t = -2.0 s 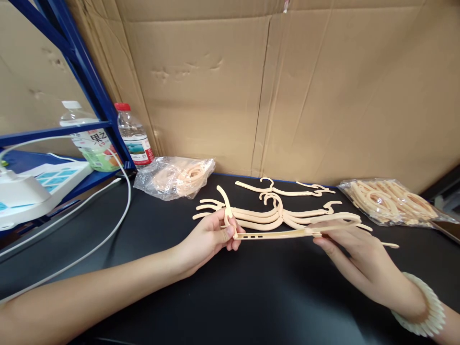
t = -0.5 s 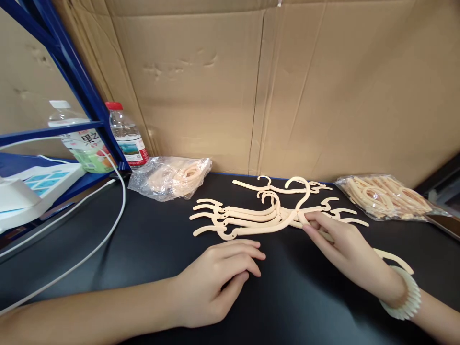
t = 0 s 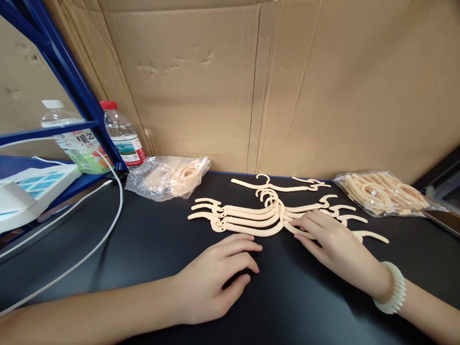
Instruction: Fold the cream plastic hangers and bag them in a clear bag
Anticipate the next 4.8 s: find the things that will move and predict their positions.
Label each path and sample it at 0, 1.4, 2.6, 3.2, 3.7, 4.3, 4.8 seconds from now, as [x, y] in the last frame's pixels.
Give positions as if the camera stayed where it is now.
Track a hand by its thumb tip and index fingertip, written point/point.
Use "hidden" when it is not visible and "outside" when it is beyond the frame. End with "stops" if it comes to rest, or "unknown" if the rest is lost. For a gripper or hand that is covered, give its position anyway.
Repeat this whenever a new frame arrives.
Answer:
left hand: [244, 277]/[261, 278] [248, 275]/[256, 261] [246, 274]/[254, 263] stops
right hand: [299, 231]/[292, 229] [298, 246]/[284, 247] [298, 247]/[284, 248] [297, 246]/[284, 248] [297, 247]/[285, 248] [315, 216]/[303, 216] [319, 178]/[318, 178]

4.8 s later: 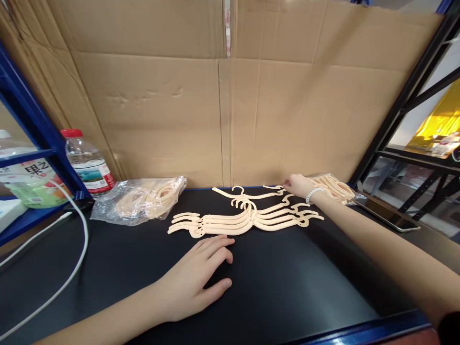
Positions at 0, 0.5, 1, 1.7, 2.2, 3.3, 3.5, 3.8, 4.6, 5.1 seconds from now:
cream folding hanger: [243, 196] [243, 196] [243, 196] [243, 196] [243, 197] [279, 209] [278, 213] [277, 216] [280, 217] [279, 220]
cream hanger end piece: [277, 187] [276, 187] [263, 185] [205, 268] [209, 246] [205, 237] [209, 230] [201, 234] [189, 230] [189, 232]
left hand: [225, 280]/[231, 270] [225, 282]/[232, 270] [223, 262]/[230, 261] [221, 250]/[224, 247] [224, 249]/[220, 258] [221, 243]/[216, 250] [219, 239]/[216, 252] [221, 243]/[214, 248] [214, 235]/[205, 242] [216, 239]/[208, 245]
right hand: [283, 186]/[283, 186] [279, 186]/[281, 184] [268, 181]/[267, 183] [220, 236]/[226, 257] [256, 198]/[253, 197] [279, 221]/[285, 228] [279, 221]/[283, 235] [279, 222]/[283, 236] [282, 225]/[286, 236] [281, 227]/[285, 237]

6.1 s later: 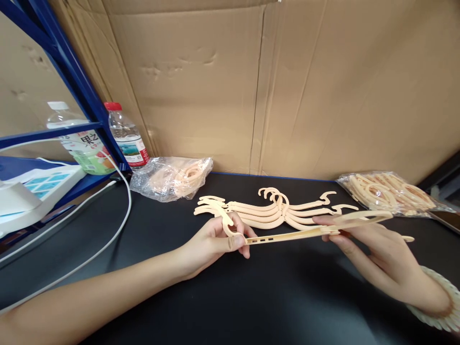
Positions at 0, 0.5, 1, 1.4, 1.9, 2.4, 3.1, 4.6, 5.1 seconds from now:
cream folding hanger: [329, 230] [324, 233] [324, 228] [322, 230] [321, 231] [319, 234] [324, 229] stops
left hand: [251, 239]/[239, 240] [249, 241]/[233, 240] [245, 240]/[231, 238] [244, 239]/[231, 237] [243, 234]/[231, 235] [249, 239]/[234, 241] [244, 236]/[230, 237] [249, 242]/[232, 240] [249, 243]/[232, 240]
right hand: [336, 239]/[326, 238] [330, 242]/[320, 242] [331, 238]/[324, 239] [329, 238]/[323, 241] [328, 239]/[320, 241] [326, 243]/[321, 248] [330, 238]/[323, 240] [329, 243]/[323, 249] [327, 244]/[328, 248]

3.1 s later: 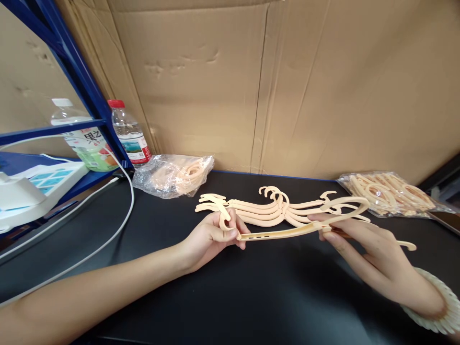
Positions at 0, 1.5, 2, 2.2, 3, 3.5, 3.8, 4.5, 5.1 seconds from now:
cream folding hanger: [285, 217] [285, 217] [285, 217] [285, 217] [285, 217] [285, 217] [285, 217] [285, 210] [282, 192]
cream folding hanger: [323, 226] [321, 232] [321, 229] [320, 226] [315, 207] [297, 222] [290, 223] [285, 215] [283, 196]
cream hanger end piece: hidden hidden hidden hidden [213, 207] [213, 207] [213, 207] [211, 203] [220, 183]
cream hanger end piece: [224, 218] [225, 217] [224, 219] [221, 217] [228, 219] [222, 217] [217, 215] [210, 209] [219, 188]
stack of cream hangers: [282, 208] [282, 208] [282, 208] [282, 208] [282, 208] [282, 208] [282, 208] [283, 203] [280, 185]
left hand: [244, 232]/[231, 233] [249, 238]/[233, 236] [249, 239]/[232, 236] [248, 236]/[232, 234] [266, 280]/[262, 296] [260, 291]/[274, 259] [255, 285]/[268, 254] [253, 249]/[257, 212] [258, 217]/[256, 191]
right hand: [329, 235]/[322, 237] [328, 240]/[322, 246] [326, 241]/[326, 245] [325, 241]/[323, 242] [319, 218]/[313, 205] [306, 231]/[298, 226] [305, 229]/[291, 225] [290, 220]/[289, 197] [287, 200]/[287, 183]

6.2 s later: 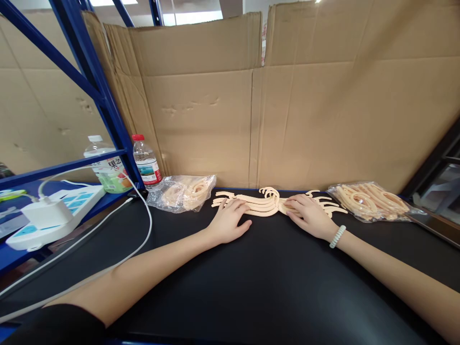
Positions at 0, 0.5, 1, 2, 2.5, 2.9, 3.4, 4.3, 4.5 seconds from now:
cream folding hanger: [280, 210] [280, 210] [280, 210] [279, 212] [282, 208] [296, 192] [289, 197] [274, 196] [273, 195]
cream hanger end piece: [221, 204] [221, 204] [220, 206] [222, 223] [224, 217] [233, 202] [236, 195] [239, 210] [240, 209]
left hand: [250, 221]/[252, 211] [249, 221]/[249, 214] [246, 219]/[247, 216] [248, 235]/[256, 233] [241, 226]/[246, 221] [243, 227]/[246, 225] [243, 219]/[240, 198] [242, 211]/[241, 214] [242, 209]/[240, 212]
right hand: [289, 211]/[284, 208] [289, 212]/[285, 210] [288, 213]/[285, 210] [302, 218]/[299, 219] [304, 215]/[305, 219] [310, 207]/[312, 208] [308, 212]/[309, 213] [319, 208]/[315, 210] [318, 209]/[310, 208]

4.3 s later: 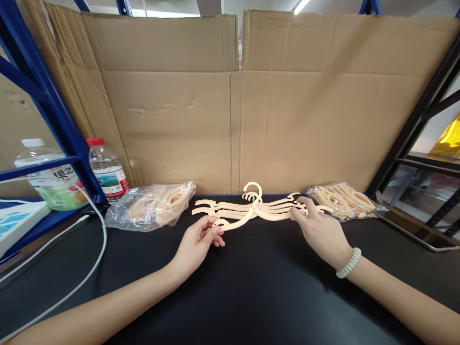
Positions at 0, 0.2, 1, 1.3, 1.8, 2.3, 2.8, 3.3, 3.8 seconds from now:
cream folding hanger: [257, 204] [256, 204] [253, 217] [257, 249] [241, 265] [250, 256] [250, 250] [249, 258] [249, 252]
cream hanger end piece: [219, 223] [220, 223] [216, 220] [222, 224] [236, 237] [241, 232] [243, 228] [248, 231] [240, 229]
left hand: [222, 225]/[222, 228] [221, 223]/[221, 225] [219, 218]/[216, 220] [226, 224]/[220, 233] [239, 230]/[234, 235] [246, 241]/[241, 230] [246, 238]/[249, 239] [248, 243]/[251, 246] [245, 236]/[243, 244]
right hand: [300, 214]/[297, 216] [299, 215]/[292, 215] [290, 218]/[286, 209] [285, 222]/[287, 211] [267, 272]/[256, 270] [271, 266]/[252, 253] [270, 263]/[251, 248] [268, 283]/[247, 257] [269, 271]/[257, 256]

